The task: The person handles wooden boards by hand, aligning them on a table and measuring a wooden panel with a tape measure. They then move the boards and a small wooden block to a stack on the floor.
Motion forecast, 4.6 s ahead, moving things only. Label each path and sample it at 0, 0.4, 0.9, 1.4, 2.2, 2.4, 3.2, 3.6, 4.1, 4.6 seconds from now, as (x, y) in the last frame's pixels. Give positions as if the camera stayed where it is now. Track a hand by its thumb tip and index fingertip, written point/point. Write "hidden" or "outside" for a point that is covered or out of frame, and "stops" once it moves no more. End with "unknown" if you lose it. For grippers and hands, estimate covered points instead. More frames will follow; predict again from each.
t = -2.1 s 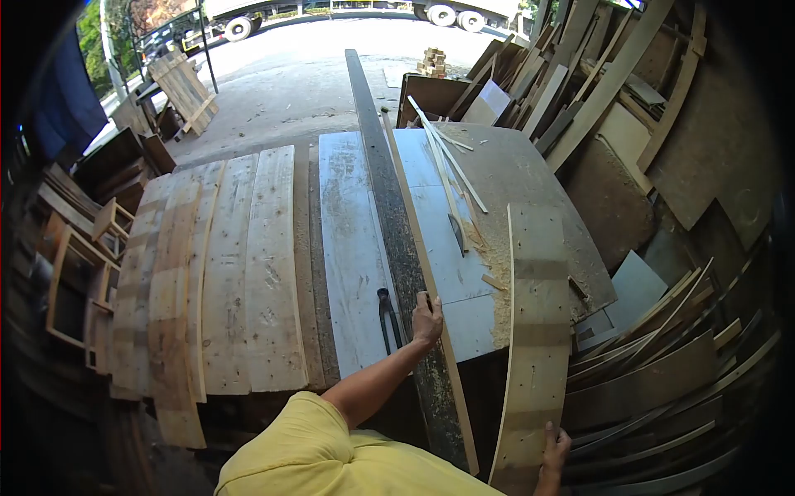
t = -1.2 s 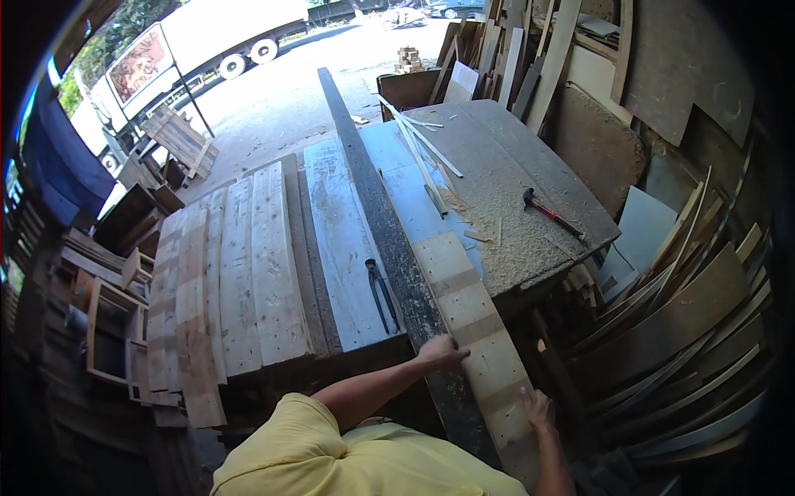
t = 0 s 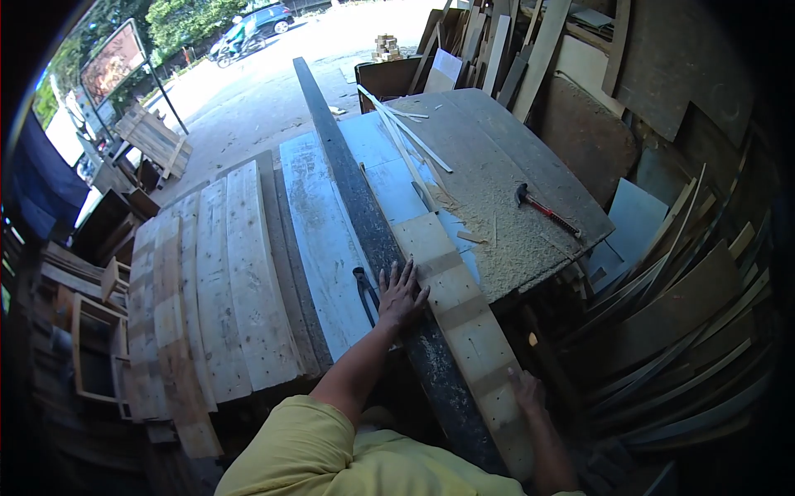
pale wooden plank with grey bands: (465, 325) (458, 315) (451, 300) (445, 284) (447, 285) (451, 284) (448, 270) (442, 258) (434, 244) (427, 228)
right hand: (510, 371)/(520, 381) (504, 359)/(514, 370) (496, 342)/(507, 354) (487, 325)/(499, 338) (496, 333)/(507, 328) (513, 381)/(522, 366) (516, 370)/(521, 365) (509, 355)/(515, 351) (499, 337)/(504, 335) (489, 316)/(494, 317)

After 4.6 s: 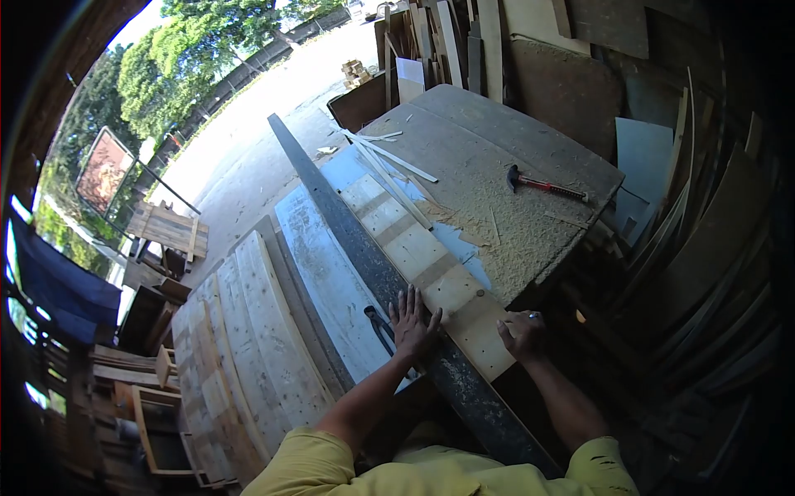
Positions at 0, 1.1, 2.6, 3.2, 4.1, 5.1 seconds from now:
pale wooden plank with grey bands: (412, 253) (383, 222) (367, 209) (368, 204) (357, 192) (346, 183)
right hand: (501, 323)/(508, 322) (460, 279)/(470, 280) (444, 313)/(447, 302) (430, 298)/(433, 286) (412, 278)/(413, 266) (393, 256)/(395, 252)

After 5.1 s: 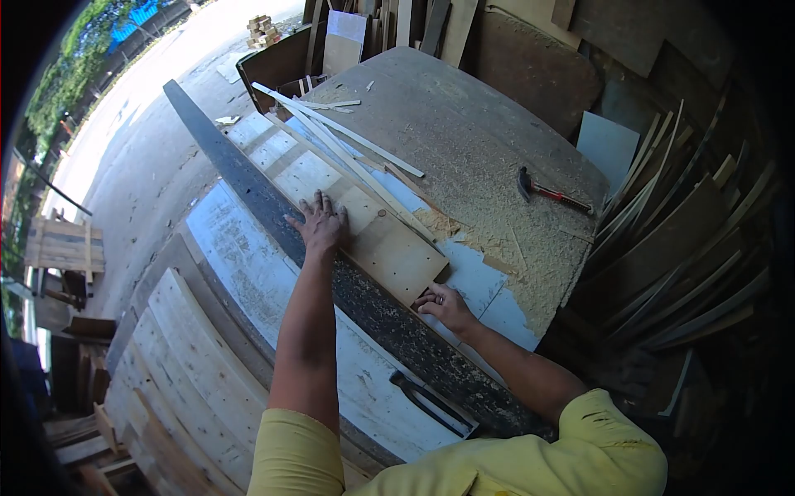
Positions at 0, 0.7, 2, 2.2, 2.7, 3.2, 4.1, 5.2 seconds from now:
pale wooden plank with grey bands: (322, 193) (292, 166) (503, 225) (551, 246) (675, 292) (631, 315) (561, 226) outside
long thin wooden strip: hidden hidden (331, 285) (334, 300) (327, 304) stops
right hand: (420, 307)/(419, 299) (364, 259)/(372, 262) (649, 253)/(642, 232) (665, 271)/(660, 247) (732, 363)/(722, 342) (697, 361)/(687, 349) (656, 259)/(654, 240) outside

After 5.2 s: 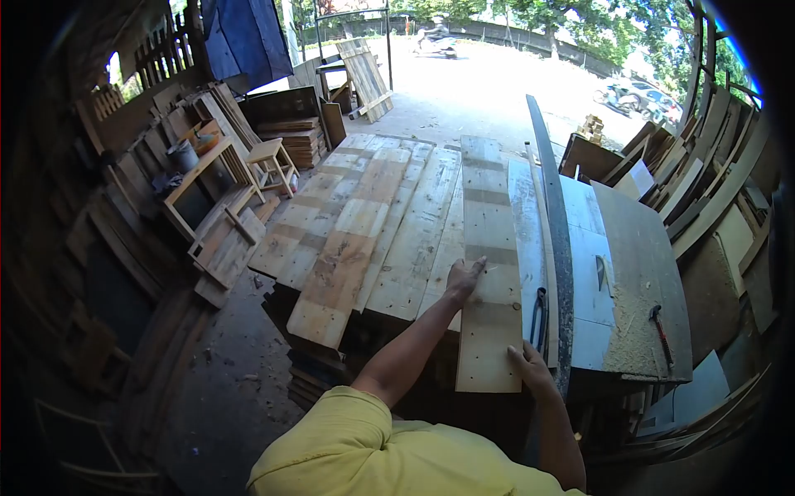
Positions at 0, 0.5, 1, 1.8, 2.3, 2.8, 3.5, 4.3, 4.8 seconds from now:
pale wooden plank with grey bands: (492, 254) (427, 229) (420, 226) (424, 226) (422, 225) (420, 224) (417, 231) stops
reddish-brown wooden plank: (360, 229) (360, 229) (363, 237) (362, 232) (364, 232) (363, 233) (380, 228) (387, 189) (366, 194)
left hand: (484, 259)/(474, 263) (380, 214)/(372, 205) (296, 314)/(296, 318) (303, 315)/(305, 316) (302, 314)/(305, 315) (303, 314)/(305, 315) (310, 303)/(329, 301) (258, 215)/(325, 202) (251, 212)/(314, 201)
right hand: (510, 350)/(510, 342) (420, 286)/(428, 280) (411, 287)/(423, 282) (423, 277)/(433, 285) (416, 282)/(423, 295) (412, 277)/(428, 289) (382, 297)/(389, 286) (414, 195)/(410, 187) (442, 178)/(413, 181)

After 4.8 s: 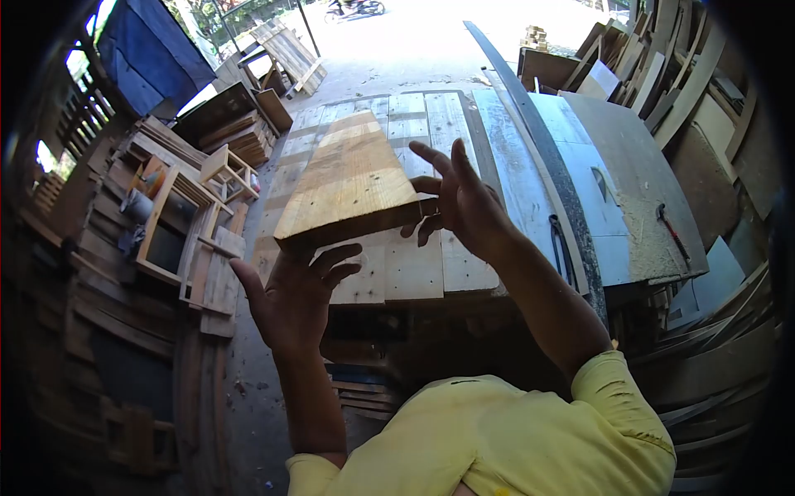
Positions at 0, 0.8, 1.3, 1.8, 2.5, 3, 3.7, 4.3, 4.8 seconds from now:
reddish-brown wooden plank: (348, 176) (386, 209) (427, 194) (465, 211) (624, 299) (661, 308) (748, 255) (634, 325) (626, 333)
left hand: (230, 264)/(305, 220) (409, 318)/(401, 306) (477, 326)/(463, 303) (457, 305)/(449, 286) (617, 331)/(606, 298) (663, 337)/(670, 336) (758, 241)/(753, 235) (627, 309)/(606, 314) (639, 310)/(641, 299)
right hand: (462, 139)/(412, 149) (434, 251)/(447, 228) (468, 248)/(475, 247) (524, 257)/(525, 276) (647, 379)/(645, 391) (663, 393)/(655, 399) (694, 382)/(694, 381) (652, 402)/(647, 418) (642, 401)/(637, 415)

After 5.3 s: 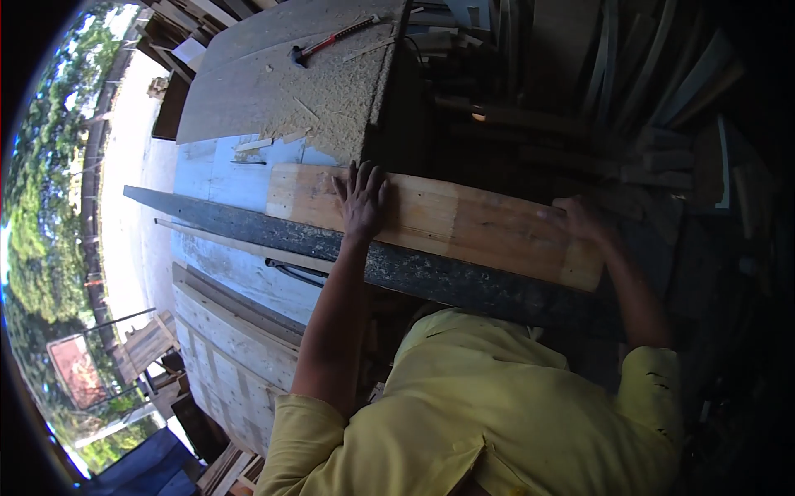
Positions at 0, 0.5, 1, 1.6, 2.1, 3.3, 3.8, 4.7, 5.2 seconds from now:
reddish-brown wooden plank: (429, 219) (410, 215) (384, 210) (355, 205) (334, 197) (280, 195) (267, 195) (248, 191) (236, 190)
left hand: (386, 184)/(377, 167) (375, 182)/(365, 165) (356, 179)/(345, 163) (316, 208)/(297, 196) (279, 275)/(256, 271) unknown
right hand: (541, 215)/(558, 216) (545, 213)/(563, 218) (522, 209)/(544, 212) (487, 202)/(513, 202) (452, 194)/(480, 192) (366, 180)/(400, 177) (345, 176)/(376, 173) (368, 179)/(369, 174) (347, 175)/(348, 169)

